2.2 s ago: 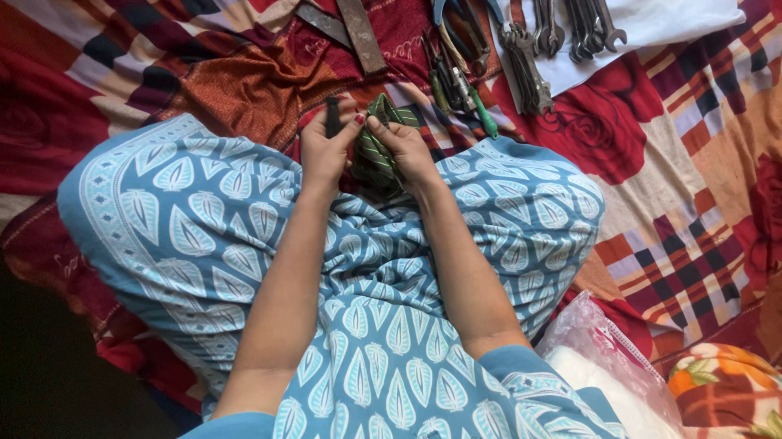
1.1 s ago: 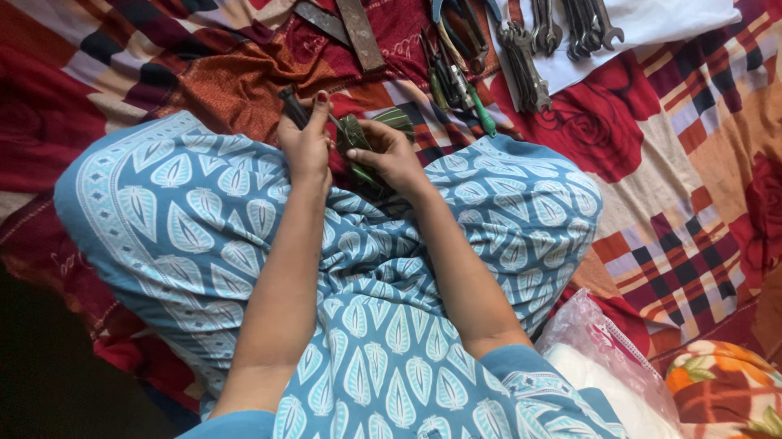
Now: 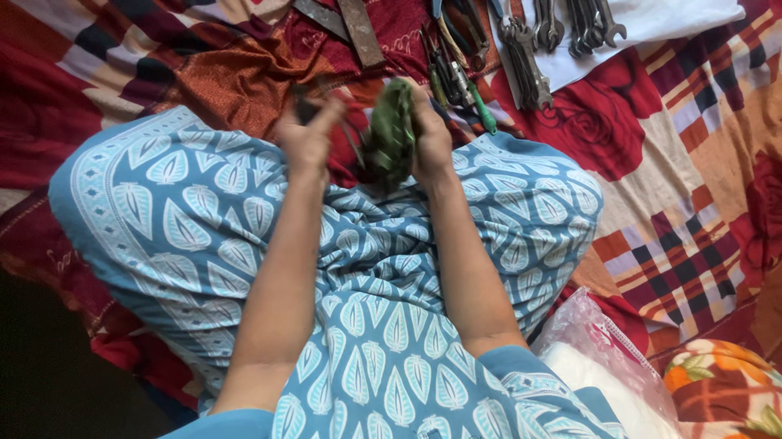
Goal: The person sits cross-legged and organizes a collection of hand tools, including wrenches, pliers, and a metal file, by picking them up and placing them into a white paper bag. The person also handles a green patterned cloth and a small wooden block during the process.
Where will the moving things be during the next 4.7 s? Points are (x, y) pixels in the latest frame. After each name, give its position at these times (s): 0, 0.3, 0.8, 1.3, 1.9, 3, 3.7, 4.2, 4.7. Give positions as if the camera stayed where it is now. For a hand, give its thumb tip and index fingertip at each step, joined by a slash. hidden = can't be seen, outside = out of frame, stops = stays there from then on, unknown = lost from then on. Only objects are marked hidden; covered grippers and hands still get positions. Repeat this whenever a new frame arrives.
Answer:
green striped cloth: (390, 134) (378, 137) (380, 132) (387, 129) (397, 149) (409, 134) (387, 147) (377, 146) (359, 135)
black-handled screwdriver: (318, 119) (351, 132) (353, 120) (363, 132) (367, 126) (402, 106) (336, 113) (334, 113) (301, 106)
left hand: (337, 100)/(327, 106) (377, 133)/(369, 131) (361, 131)/(357, 120) (375, 147)/(372, 134) (381, 133)/(380, 124) (347, 117)/(345, 113) (373, 115)/(365, 106) (359, 112)/(364, 104) (333, 95)/(334, 93)
right hand: (424, 94)/(398, 92) (377, 123)/(374, 105) (382, 126)/(378, 103) (382, 134)/(398, 104) (411, 102)/(432, 84) (451, 90)/(455, 79) (396, 112)/(396, 120) (374, 112)/(367, 117) (359, 138)/(353, 104)

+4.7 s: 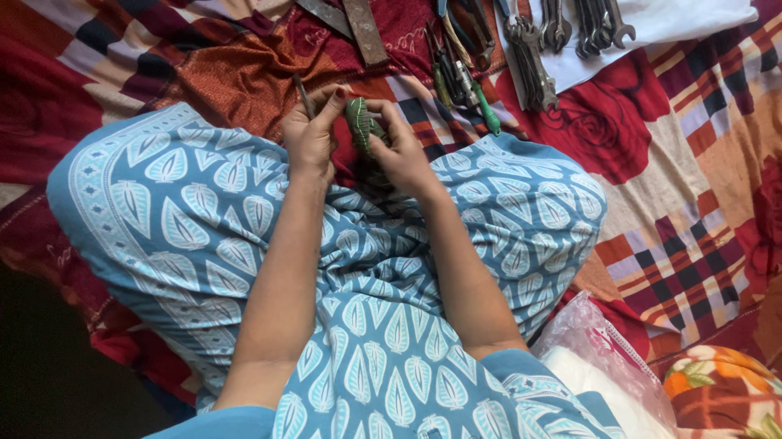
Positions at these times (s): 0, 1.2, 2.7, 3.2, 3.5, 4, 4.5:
green striped cloth: (364, 134) (360, 134) (375, 161) (376, 137) (365, 147) (400, 128) (394, 132)
black-handled screwdriver: (307, 104) (304, 108) (307, 107) (323, 108) (315, 108) (368, 110) (367, 115)
left hand: (339, 93)/(339, 92) (336, 93)/(338, 96) (343, 98)/(341, 96) (352, 101)/(344, 104) (344, 91)/(345, 94) (378, 118)/(376, 99) (385, 130)/(384, 110)
right hand: (364, 137)/(358, 102) (366, 129)/(360, 117) (372, 141)/(366, 142) (374, 130)/(373, 110) (360, 160)/(354, 148) (419, 110)/(409, 101) (403, 120)/(405, 120)

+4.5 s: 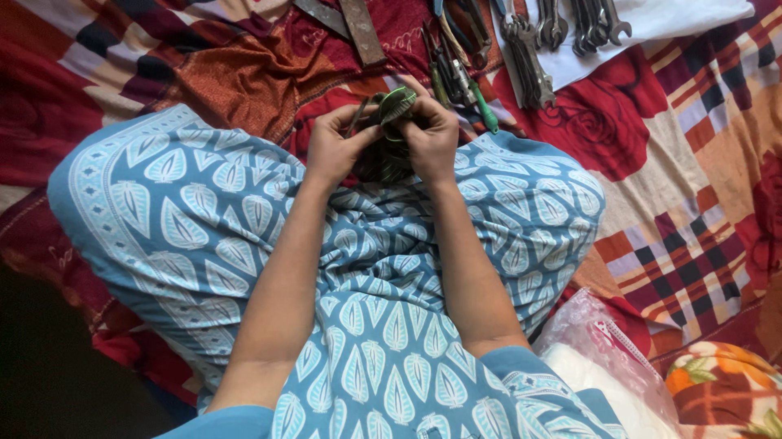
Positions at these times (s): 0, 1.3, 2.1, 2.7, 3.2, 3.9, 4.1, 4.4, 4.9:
green striped cloth: (390, 132) (402, 124) (395, 110) (396, 109) (400, 113) (405, 117) (407, 123) (358, 128) (400, 130)
black-handled screwdriver: (362, 115) (390, 110) (325, 83) hidden hidden (375, 141) (389, 74) (442, 85) (451, 69)
long brown rectangular block: (362, 28) (362, 28) (362, 28) (362, 28) (362, 28) (362, 28) (362, 28) (362, 28) (365, 4)
left hand: (380, 130)/(379, 109) (368, 130)/(372, 107) (343, 104)/(327, 93) (389, 142)/(391, 111) (394, 134)/(399, 130) (385, 137)/(383, 138) (381, 76)/(393, 76) (447, 92)/(446, 72) (400, 56)/(356, 18)
right hand: (397, 119)/(399, 119) (477, 81)/(472, 79) (395, 143)/(389, 116) (404, 112)/(417, 91) (425, 104)/(442, 92) (442, 100)/(448, 100) (369, 137)/(370, 130) (349, 150)/(351, 145) (351, 145)/(357, 137)

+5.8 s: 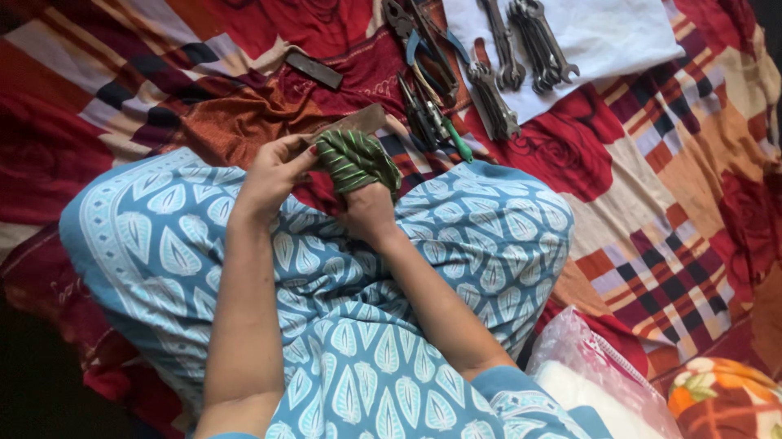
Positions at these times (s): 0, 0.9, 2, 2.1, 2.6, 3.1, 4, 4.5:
green striped cloth: (356, 161) (377, 152) (349, 129) (340, 140) (323, 168) stops
long brown rectangular block: (342, 128) (339, 139) (306, 134) (291, 127) (327, 150) (332, 151) (319, 152) (319, 152)
green-handled screwdriver: (453, 134) (453, 134) (453, 134) (453, 134) (453, 148) (446, 136) (339, 192) (362, 173)
left hand: (317, 148)/(327, 143) (298, 160)/(309, 118) (257, 122)/(279, 114) (238, 123)/(257, 112) (290, 135)/(308, 133) (302, 139)/(315, 135) (254, 144)/(301, 138) (270, 140)/(301, 141)
right hand: (338, 200)/(336, 171) (400, 149)/(394, 134) (340, 182)/(337, 176) (335, 195)/(331, 191) (410, 140)/(422, 117) (447, 144)/(453, 132) (345, 224)/(347, 199) (354, 189)/(365, 183)

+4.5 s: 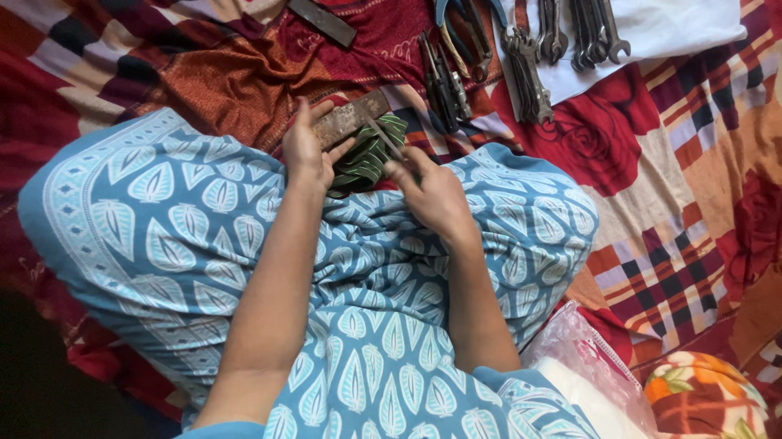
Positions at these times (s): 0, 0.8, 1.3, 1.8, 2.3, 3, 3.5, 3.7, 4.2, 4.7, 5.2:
long brown rectangular block: (347, 119) (319, 86) (324, 93) (332, 99) (333, 100) (327, 97) (395, 131) (396, 122) (395, 121) (318, 94) (323, 98)
green-handled screwdriver: (393, 149) (369, 160) (366, 133) (366, 127) (384, 125) (381, 150) (419, 176) (423, 155) (418, 157) (343, 146) (475, 107)
left hand: (298, 104)/(330, 107) (257, 104)/(291, 88) (261, 104)/(296, 94) (269, 103)/(305, 93) (275, 99)/(308, 92) (264, 104)/(299, 92) (331, 100)/(366, 112) (338, 97)/(370, 107) (352, 115)/(353, 117) (250, 98)/(283, 97) (255, 101)/(284, 103)
right hand: (391, 171)/(401, 163) (376, 168)/(354, 139) (380, 163)/(365, 136) (380, 158)/(366, 128) (388, 150)/(375, 121) (385, 162)/(373, 142) (435, 112)/(417, 114) (444, 114)/(425, 121) (428, 118)/(417, 108) (357, 164)/(344, 140) (472, 107)/(464, 82)

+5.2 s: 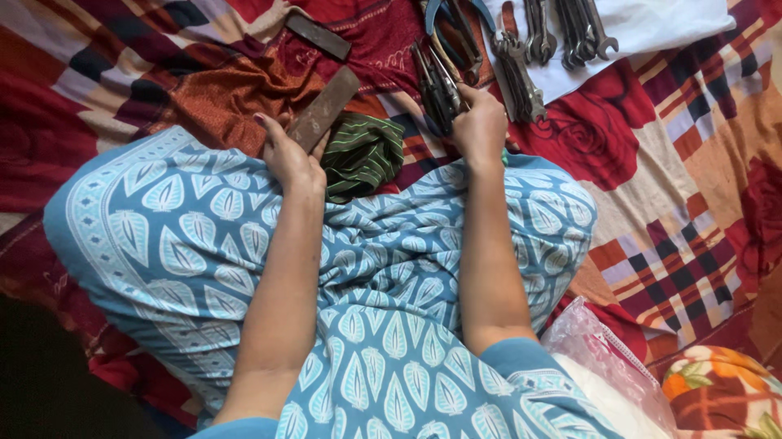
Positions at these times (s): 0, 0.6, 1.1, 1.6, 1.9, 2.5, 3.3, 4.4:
green striped cloth: (362, 155) (362, 155) (349, 149) (360, 161) (363, 153) (336, 127) (389, 120) (380, 122)
long brown rectangular block: (323, 110) (277, 94) (272, 88) (272, 88) (272, 88) (272, 88) (269, 84) (306, 86)
green-handled screwdriver: (472, 110) (402, 117) (380, 131) (383, 144) (363, 129) (457, 109) (470, 110) (470, 110)
left hand: (258, 116)/(286, 116) (281, 103)/(269, 111) (327, 102)/(341, 110) (357, 119)/(358, 105) (353, 124)/(360, 116) (306, 115)/(306, 99) (269, 107)/(227, 90) (310, 95)/(293, 98)
right hand: (469, 110)/(459, 86) (410, 131)/(406, 117) (384, 142)/(376, 125) (383, 130)/(381, 120) (374, 138)/(368, 128) (453, 126)/(455, 107) (434, 121)/(422, 99) (417, 115)/(408, 113)

